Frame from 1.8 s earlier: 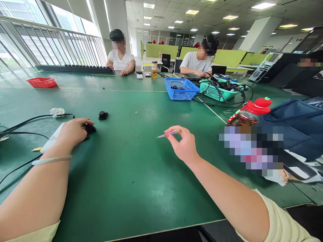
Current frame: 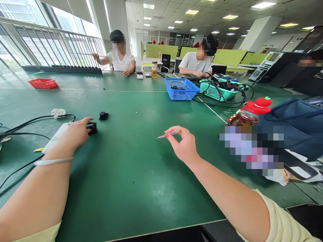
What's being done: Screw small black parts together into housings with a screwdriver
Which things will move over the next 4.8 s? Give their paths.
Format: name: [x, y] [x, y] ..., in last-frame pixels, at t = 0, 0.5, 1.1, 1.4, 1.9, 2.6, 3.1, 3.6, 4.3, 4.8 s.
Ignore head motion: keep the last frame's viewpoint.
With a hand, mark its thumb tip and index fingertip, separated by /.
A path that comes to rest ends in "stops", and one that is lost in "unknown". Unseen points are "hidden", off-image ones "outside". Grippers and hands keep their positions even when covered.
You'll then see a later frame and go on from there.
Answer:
small screwdriver with clear handle: [170, 134] [169, 134] [169, 134] [169, 135] [169, 135] [168, 139] [165, 144] [164, 147] [156, 160] [169, 140]
black square housing base: [92, 130] [93, 129] [93, 129] [94, 129] [121, 128] [155, 145] stops
black housing cover frame: [91, 126] [92, 126] [92, 126] [93, 127] [119, 126] [151, 143] stops
left hand: [90, 128]/[91, 119] [93, 129]/[94, 121] [92, 129]/[93, 118] [94, 129]/[93, 117] [120, 129]/[121, 118] [154, 148]/[153, 139] [154, 147]/[153, 143] [153, 147]/[154, 143] [152, 147]/[153, 143] [154, 147]/[153, 143]
right hand: [167, 134]/[167, 135] [167, 134]/[166, 135] [167, 134]/[166, 136] [167, 134]/[166, 136] [167, 134]/[167, 135] [166, 139]/[166, 140] [162, 144]/[161, 147] [161, 147]/[160, 150] [155, 158]/[154, 163] [166, 139]/[167, 141]

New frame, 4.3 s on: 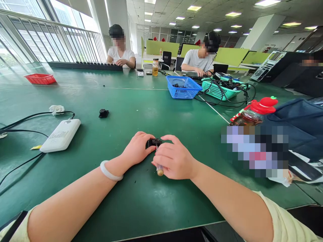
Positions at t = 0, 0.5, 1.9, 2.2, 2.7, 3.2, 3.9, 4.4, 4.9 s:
small screwdriver with clear handle: [158, 160] [172, 139] [157, 161] [156, 161] [157, 161] [165, 152] [172, 138] [176, 133] [173, 134]
right hand: [157, 158]/[156, 163] [169, 138]/[170, 140] [153, 159]/[154, 164] [150, 160]/[154, 164] [150, 160]/[155, 164] [157, 152]/[161, 154] [166, 136]/[171, 139] [174, 129]/[176, 132] [171, 132]/[175, 124]

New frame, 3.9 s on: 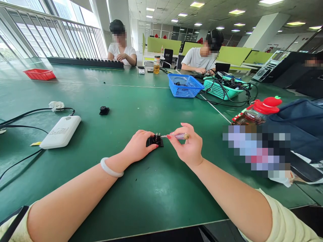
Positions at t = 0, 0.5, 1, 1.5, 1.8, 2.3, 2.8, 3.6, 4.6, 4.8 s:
small screwdriver with clear handle: [174, 136] [178, 131] [175, 132] [174, 136] [166, 140] [168, 134] [176, 128] [176, 132] [180, 131] [179, 131]
black square housing base: [157, 143] [157, 143] [157, 143] [157, 143] [155, 142] [158, 142] [156, 141] hidden [102, 119] [101, 120]
black housing cover frame: [151, 141] [152, 141] [151, 140] [152, 141] [151, 141] [151, 140] [152, 132] [140, 136] hidden hidden
left hand: [156, 145]/[155, 139] [157, 146]/[156, 139] [156, 146]/[156, 138] [157, 146]/[157, 139] [158, 146]/[158, 139] [157, 146]/[158, 138] [150, 135]/[153, 128] [162, 147]/[165, 137] [104, 121]/[106, 116] [99, 114]/[103, 111]
right hand: [168, 134]/[174, 137] [176, 127]/[178, 130] [173, 129]/[177, 122] [168, 136]/[171, 128] [161, 140]/[160, 131] [164, 136]/[164, 133] [174, 127]/[176, 127] [173, 129]/[175, 131] [177, 128]/[179, 129] [177, 128]/[179, 130]

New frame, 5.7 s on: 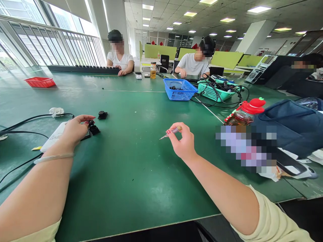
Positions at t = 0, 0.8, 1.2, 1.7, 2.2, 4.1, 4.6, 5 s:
black housing cover frame: [86, 136] [86, 136] hidden hidden hidden hidden [92, 124] [93, 125]
left hand: [87, 123]/[93, 119] [94, 125]/[94, 124] [95, 125]/[95, 123] [93, 121]/[93, 122] [89, 125]/[93, 118] [92, 130]/[83, 130] [98, 125]/[92, 115] [100, 128]/[95, 115]

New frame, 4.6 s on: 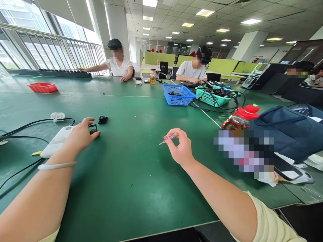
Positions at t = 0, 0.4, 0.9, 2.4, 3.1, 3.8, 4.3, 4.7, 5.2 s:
small screwdriver with clear handle: [169, 138] [169, 139] [169, 138] [166, 139] [165, 141] [164, 145] [159, 149] [153, 160] [150, 162]
black square housing base: [94, 133] [94, 132] [93, 132] [101, 129] [152, 146] stops
black housing cover frame: [93, 128] [94, 130] [93, 130] [100, 128] [150, 144] stops
left hand: [99, 130]/[93, 120] [100, 132]/[96, 119] [97, 133]/[95, 121] [105, 129]/[104, 121] [149, 146]/[156, 136] [149, 147]/[155, 137] [148, 147]/[155, 138] stops
right hand: [167, 136]/[168, 137] [167, 136]/[167, 137] [167, 136]/[167, 137] [165, 138]/[165, 139] [165, 142]/[165, 140] [164, 146]/[163, 145] [159, 151]/[156, 151] [152, 162]/[148, 166] [150, 167]/[146, 170]

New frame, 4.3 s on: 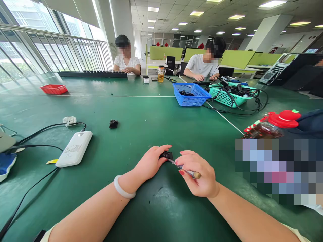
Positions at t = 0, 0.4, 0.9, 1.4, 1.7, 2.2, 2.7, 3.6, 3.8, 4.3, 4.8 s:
small screwdriver with clear handle: [184, 169] [176, 179] [172, 182] [172, 184] [174, 181] [173, 181] [170, 183] [168, 180] [170, 176] [170, 178] [169, 179]
left hand: [164, 158]/[171, 147] [163, 158]/[171, 148] [162, 159]/[172, 150] [162, 159]/[172, 152] [162, 159]/[170, 148] [160, 158]/[170, 149] [160, 158]/[171, 149] [159, 157]/[169, 149] [158, 156]/[168, 149] [159, 158]/[167, 152] [158, 159]/[166, 153]
right hand: [183, 169]/[182, 172] [175, 181]/[171, 187] [174, 189]/[168, 191] [173, 190]/[167, 192] [177, 188]/[170, 190] [176, 188]/[169, 190] [170, 188]/[166, 191] [169, 185]/[165, 187] [173, 178]/[167, 182] [175, 179]/[168, 183] [173, 184]/[167, 186]

